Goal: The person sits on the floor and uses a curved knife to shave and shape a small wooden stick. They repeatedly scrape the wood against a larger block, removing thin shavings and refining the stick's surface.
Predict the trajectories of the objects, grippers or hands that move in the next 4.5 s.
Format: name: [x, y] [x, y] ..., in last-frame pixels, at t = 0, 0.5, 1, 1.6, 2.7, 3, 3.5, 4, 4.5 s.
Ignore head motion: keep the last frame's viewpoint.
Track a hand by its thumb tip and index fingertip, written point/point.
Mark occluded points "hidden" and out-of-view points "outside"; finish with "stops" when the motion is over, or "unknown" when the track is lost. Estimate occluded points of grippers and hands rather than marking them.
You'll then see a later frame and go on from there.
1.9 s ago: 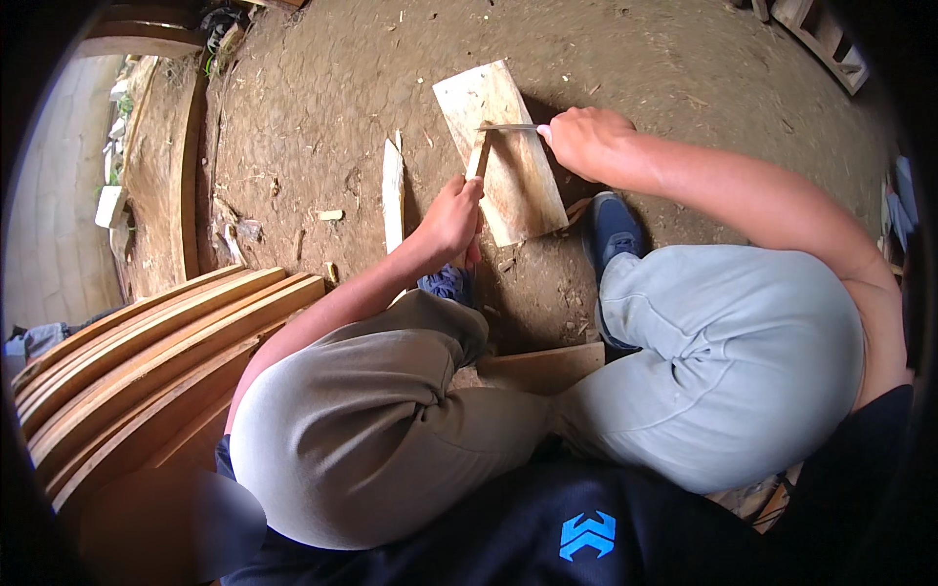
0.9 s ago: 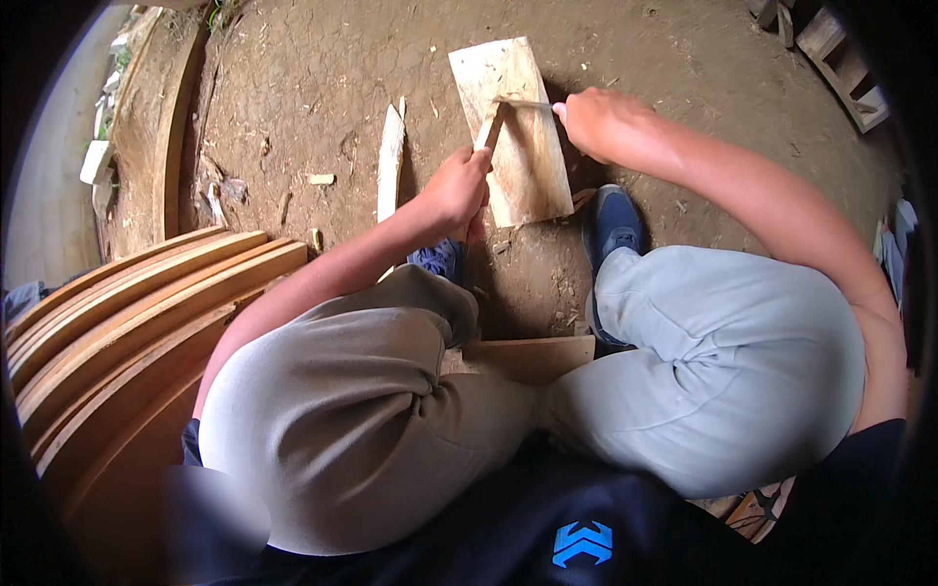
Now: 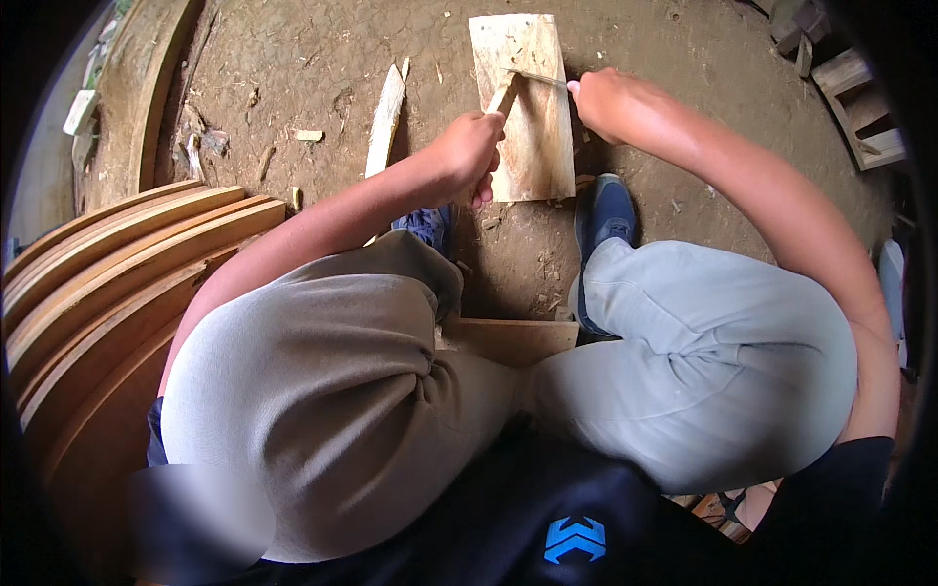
right hand: [582, 89]/[599, 106] [608, 116]/[612, 111] [602, 105]/[597, 99] [579, 91]/[616, 114] [579, 105]/[613, 110] [605, 120]/[597, 105] [604, 110]/[601, 103] [593, 104]/[593, 101] [598, 120]/[587, 95]

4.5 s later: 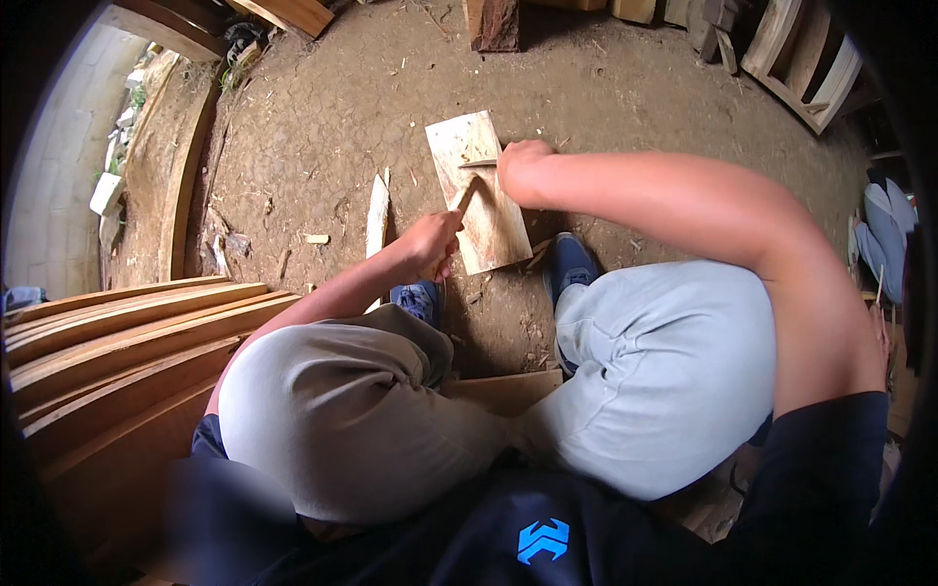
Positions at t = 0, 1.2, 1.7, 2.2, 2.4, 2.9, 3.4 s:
right hand: [534, 192]/[524, 174] [546, 190]/[541, 187] [531, 190]/[530, 189] [543, 186]/[537, 182] [532, 180]/[540, 177] [525, 180]/[532, 177] [506, 164]/[543, 168]

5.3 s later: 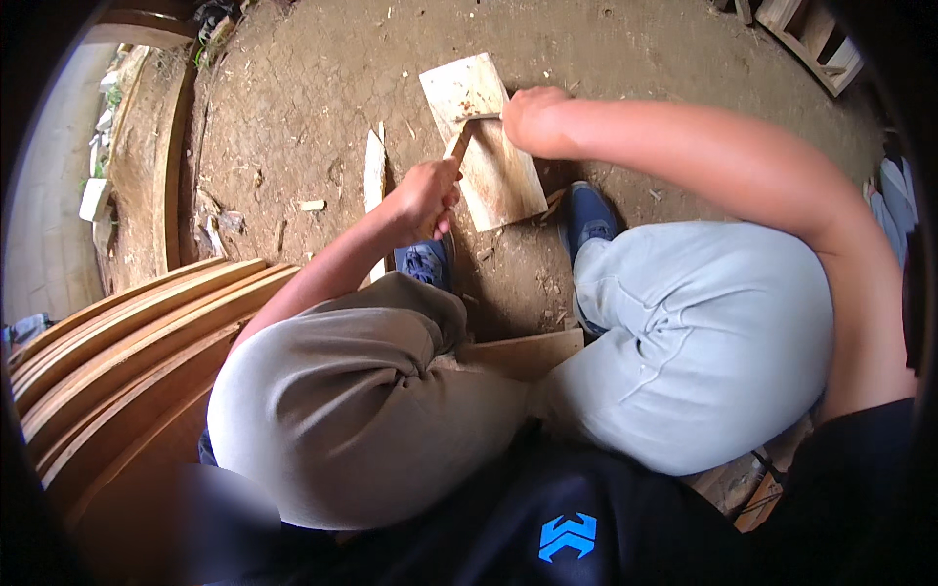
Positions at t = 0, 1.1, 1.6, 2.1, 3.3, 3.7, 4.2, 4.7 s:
curved knife: [492, 116] hidden [502, 112] hidden [494, 76] [492, 81] [521, 72] [519, 75]
small flat wooden stick: [454, 155] [455, 148] [458, 153] [453, 153] [493, 183] [498, 196] [491, 168] [480, 172]
left hand: [456, 160]/[462, 180] [453, 160]/[458, 176] [458, 159]/[464, 177] [457, 159]/[463, 175] [489, 189]/[484, 202] [501, 204]/[494, 210] [483, 184]/[473, 166] [460, 142]/[453, 111]
right hand: [533, 132]/[531, 127] [530, 111]/[539, 109] [536, 122]/[556, 127] [547, 117]/[566, 123] [520, 89]/[539, 85] [519, 85]/[527, 79] [536, 81]/[550, 105] [530, 89]/[537, 110]

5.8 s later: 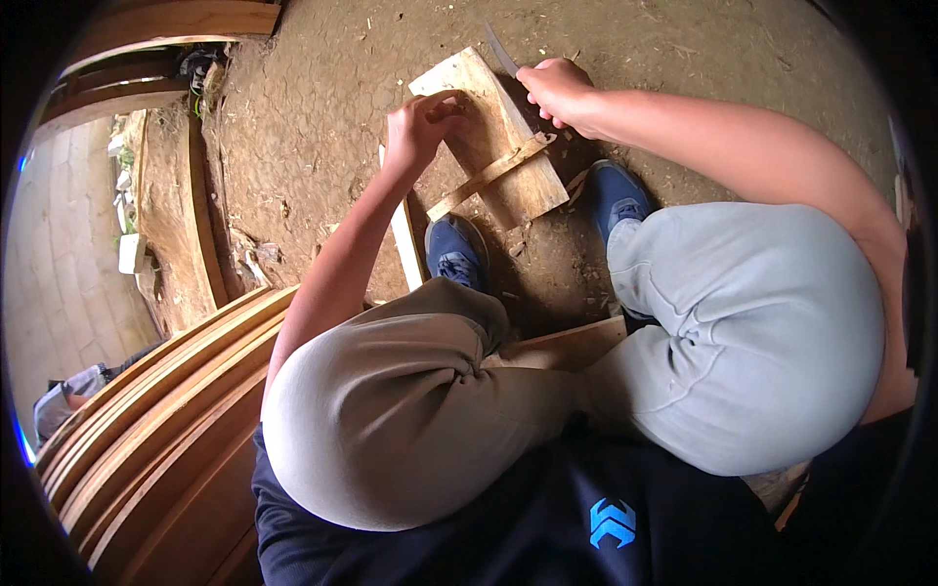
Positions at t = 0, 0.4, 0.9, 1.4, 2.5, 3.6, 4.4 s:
left hand: [463, 120]/[453, 94] [458, 110]/[435, 81] [456, 117]/[444, 85] [456, 111]/[449, 87] [472, 99]/[464, 91] [461, 104]/[454, 85] [478, 105]/[455, 88]

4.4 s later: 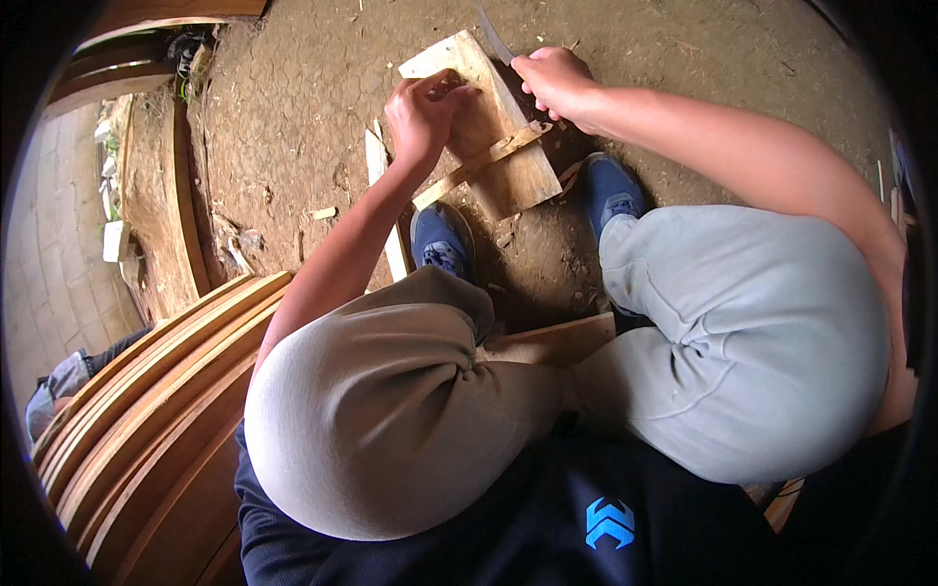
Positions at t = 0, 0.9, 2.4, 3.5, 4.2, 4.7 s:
left hand: [470, 91]/[447, 73] [458, 87]/[454, 79] [363, 76]/[366, 97] [460, 89]/[451, 76] [352, 96]/[355, 103] [383, 101]/[391, 118]

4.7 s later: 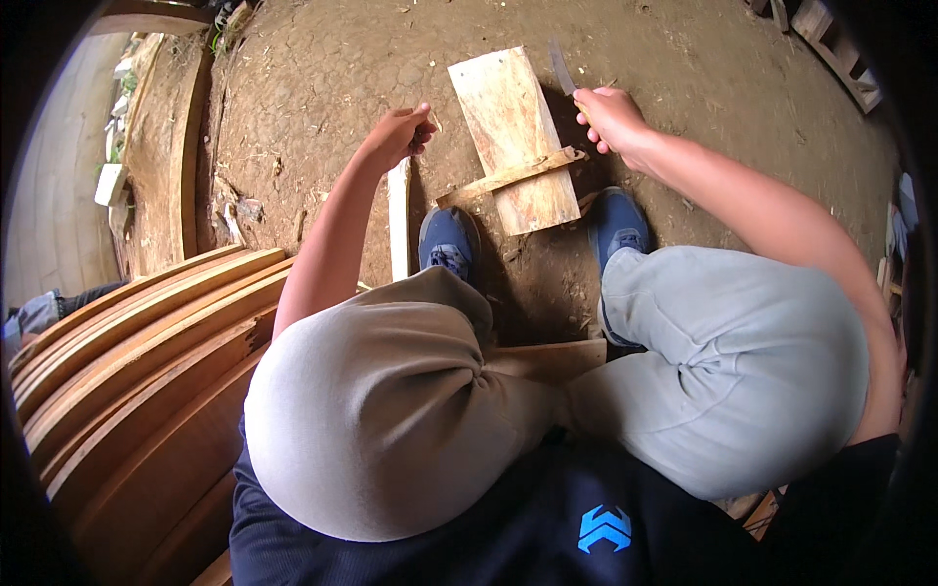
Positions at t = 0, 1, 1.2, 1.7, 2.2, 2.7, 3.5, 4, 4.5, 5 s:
curved knife: [566, 79] [574, 77] [573, 82] [586, 66] [535, 62] [555, 85] [557, 90] [557, 91] [554, 65] [561, 77]
small flat wooden stick: [507, 177] [507, 177] [507, 177] [486, 144] [490, 130] [495, 135] [506, 145] [506, 143] [503, 133] [495, 135]
left hand: [423, 95]/[427, 114] [448, 103]/[456, 88] [492, 176]/[473, 165] [480, 173]/[480, 173] [493, 147]/[484, 160] [503, 149]/[490, 163] [523, 157]/[510, 172] [517, 154]/[503, 175] [500, 145]/[509, 172] [486, 149]/[499, 164]
right hand: [577, 95]/[581, 110] [587, 95]/[588, 110] [587, 99]/[588, 113] [597, 85]/[596, 107] [570, 73]/[592, 80] [587, 76]/[631, 90] [584, 95]/[618, 104] [597, 98]/[613, 106] [570, 63]/[621, 90] [585, 77]/[627, 95]

